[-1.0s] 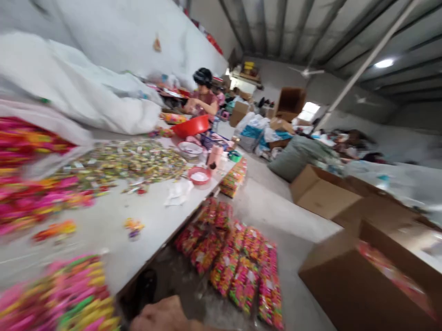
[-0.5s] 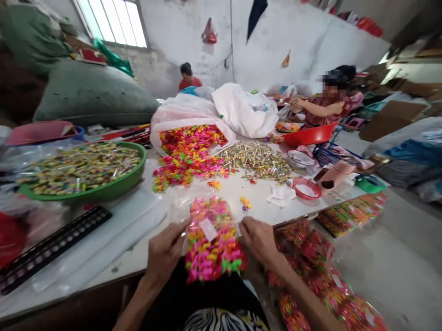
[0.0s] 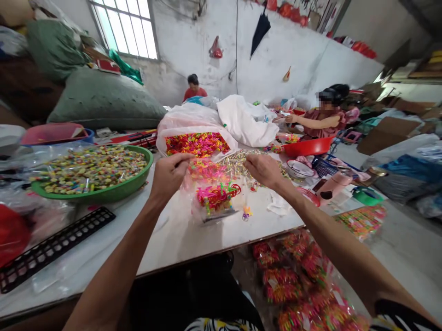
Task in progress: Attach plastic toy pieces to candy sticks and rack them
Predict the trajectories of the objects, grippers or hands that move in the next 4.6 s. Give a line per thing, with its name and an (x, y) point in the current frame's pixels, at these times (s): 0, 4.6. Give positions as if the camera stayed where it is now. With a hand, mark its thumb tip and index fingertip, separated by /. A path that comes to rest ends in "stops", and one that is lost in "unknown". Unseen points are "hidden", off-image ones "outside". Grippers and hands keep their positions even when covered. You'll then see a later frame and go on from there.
right hand: (245, 159)/(248, 163) (263, 234)/(260, 234)

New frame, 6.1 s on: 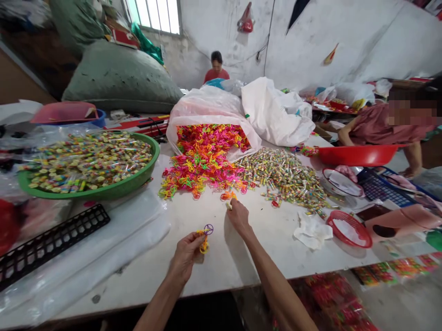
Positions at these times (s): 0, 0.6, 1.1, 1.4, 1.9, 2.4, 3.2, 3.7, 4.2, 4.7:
orange toy bicycle: (227, 196) (227, 196) (227, 196) (227, 196) (231, 201) (209, 217) (214, 237) (211, 239) (216, 246) (225, 244)
pink toy bicycle: hidden hidden hidden hidden (240, 191) (238, 219) stops
candy stick: (229, 205) (217, 239) (216, 239) (216, 238) (221, 236) (221, 236) hidden hidden hidden hidden
candy stick: hidden hidden hidden hidden hidden hidden (218, 227) (222, 238) (222, 246) (235, 237)
left hand: (207, 236)/(205, 237) (211, 239)/(211, 236) (209, 239)/(210, 237) (206, 235)/(206, 237) (228, 201)/(232, 199) (216, 211)/(215, 211) (219, 240)/(222, 236) (215, 240)/(217, 233) (221, 248)/(222, 243) (198, 190)/(202, 188)
right hand: (230, 211)/(229, 205) (221, 233)/(222, 230) (219, 238)/(220, 235) (218, 233)/(219, 233) (247, 193)/(246, 193) (247, 216)/(245, 214) (221, 227)/(220, 226) (225, 233)/(220, 237) (224, 242)/(225, 247) (245, 211)/(242, 210)

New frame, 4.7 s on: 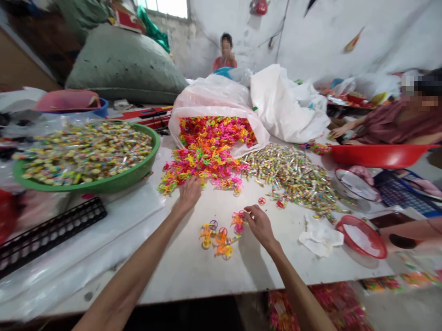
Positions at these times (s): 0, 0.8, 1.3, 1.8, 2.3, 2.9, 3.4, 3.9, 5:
green toy piece with red wheel: hidden hidden hidden hidden (248, 220) (260, 203) stops
red toy bicycle: hidden hidden hidden hidden hidden (205, 200) (194, 213) (209, 238) (225, 229)
candy stick: hidden hidden (231, 222) (230, 219) (240, 222) (252, 226) (223, 222) (217, 238) hidden
left hand: (197, 186)/(201, 184) (194, 198)/(199, 196) (202, 197)/(201, 198) (205, 220)/(204, 224) (247, 225)/(251, 219) (208, 202)/(210, 198) (198, 210)/(200, 205) (210, 242)/(213, 236) unknown
right hand: (246, 212)/(243, 210) (269, 194)/(268, 194) (233, 224)/(231, 221) (234, 220)/(232, 218) (255, 217)/(255, 215) (260, 227)/(258, 226) (225, 222)/(226, 219) (222, 237)/(221, 235) (270, 212)/(266, 208)

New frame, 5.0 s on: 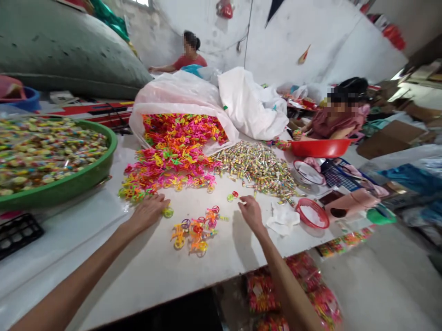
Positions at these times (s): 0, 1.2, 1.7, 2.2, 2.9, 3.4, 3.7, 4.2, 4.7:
green toy piece with red wheel: (232, 197) (252, 205) hidden hidden hidden hidden hidden hidden hidden
yellow toy bicycle with green wheels: hidden (160, 229) (160, 229) (160, 229) (187, 230) (180, 237) (183, 239) (184, 241) (198, 213)
candy stick: hidden hidden hidden hidden (202, 220) (189, 230) (186, 233) (191, 235) hidden
right hand: (240, 203)/(237, 200) (251, 209)/(250, 214) unknown

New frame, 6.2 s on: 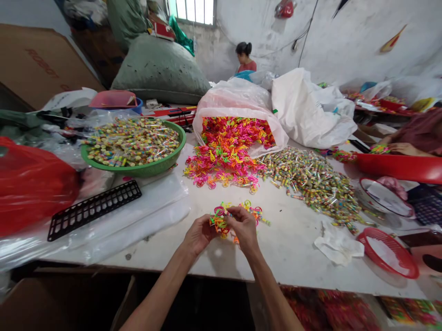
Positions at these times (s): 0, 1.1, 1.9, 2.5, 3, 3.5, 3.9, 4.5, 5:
orange and pink toy bicycle: hidden hidden hidden (210, 230) (212, 226) (218, 230) (223, 230) (235, 232) (242, 235)
green toy bicycle with red wheel: hidden hidden hidden hidden (200, 223) (202, 225) (211, 223) (221, 223) (229, 222)
left hand: (215, 215)/(218, 215) (211, 221)/(211, 219) (210, 223)/(210, 215) (212, 224)/(213, 219) (207, 217)/(204, 211) (214, 223)/(211, 218) (224, 223)/(223, 218) (236, 224)/(234, 220) (244, 224)/(241, 218)
right hand: (225, 216)/(227, 212) (222, 222)/(222, 215) (223, 219)/(223, 218) (222, 216)/(222, 214) (220, 220)/(221, 219) (230, 237)/(226, 222) (237, 223)/(236, 223) (244, 224)/(241, 224) (251, 227)/(249, 228)

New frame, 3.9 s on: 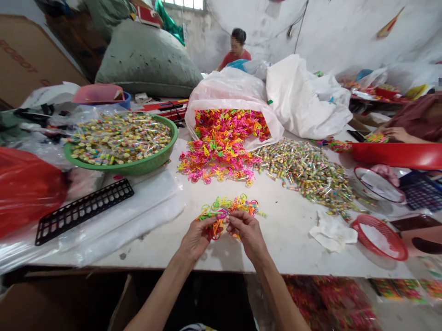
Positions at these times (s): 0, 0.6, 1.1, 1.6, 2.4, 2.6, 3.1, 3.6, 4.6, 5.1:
orange and pink toy bicycle: (218, 224) (230, 226) (238, 228) (244, 228) (244, 228) hidden hidden hidden hidden hidden
green toy bicycle with red wheel: (205, 218) (216, 218) (224, 217) (228, 203) (237, 218) (243, 220) (244, 225) (250, 223) hidden hidden
green and yellow toy bicycle: hidden hidden hidden hidden hidden hidden hidden hidden (232, 213) (238, 224)
candy stick: hidden hidden hidden hidden hidden (251, 214) (250, 223) (257, 219) hidden hidden
left hand: (218, 218)/(218, 213) (230, 218)/(229, 214) (239, 217)/(236, 212) (239, 205)/(236, 205) (238, 213)/(237, 211) (243, 213)/(243, 210) (246, 220)/(245, 220) (243, 215)/(243, 215) (232, 215)/(226, 213) (239, 226)/(235, 221)
right hand: (231, 217)/(230, 217) (239, 217)/(236, 218) (246, 220)/(245, 221) (266, 209)/(263, 209) (284, 197)/(283, 190) (258, 210)/(259, 208) (255, 223)/(253, 220) (262, 218)/(260, 214) (251, 213)/(246, 213) (252, 216)/(248, 222)

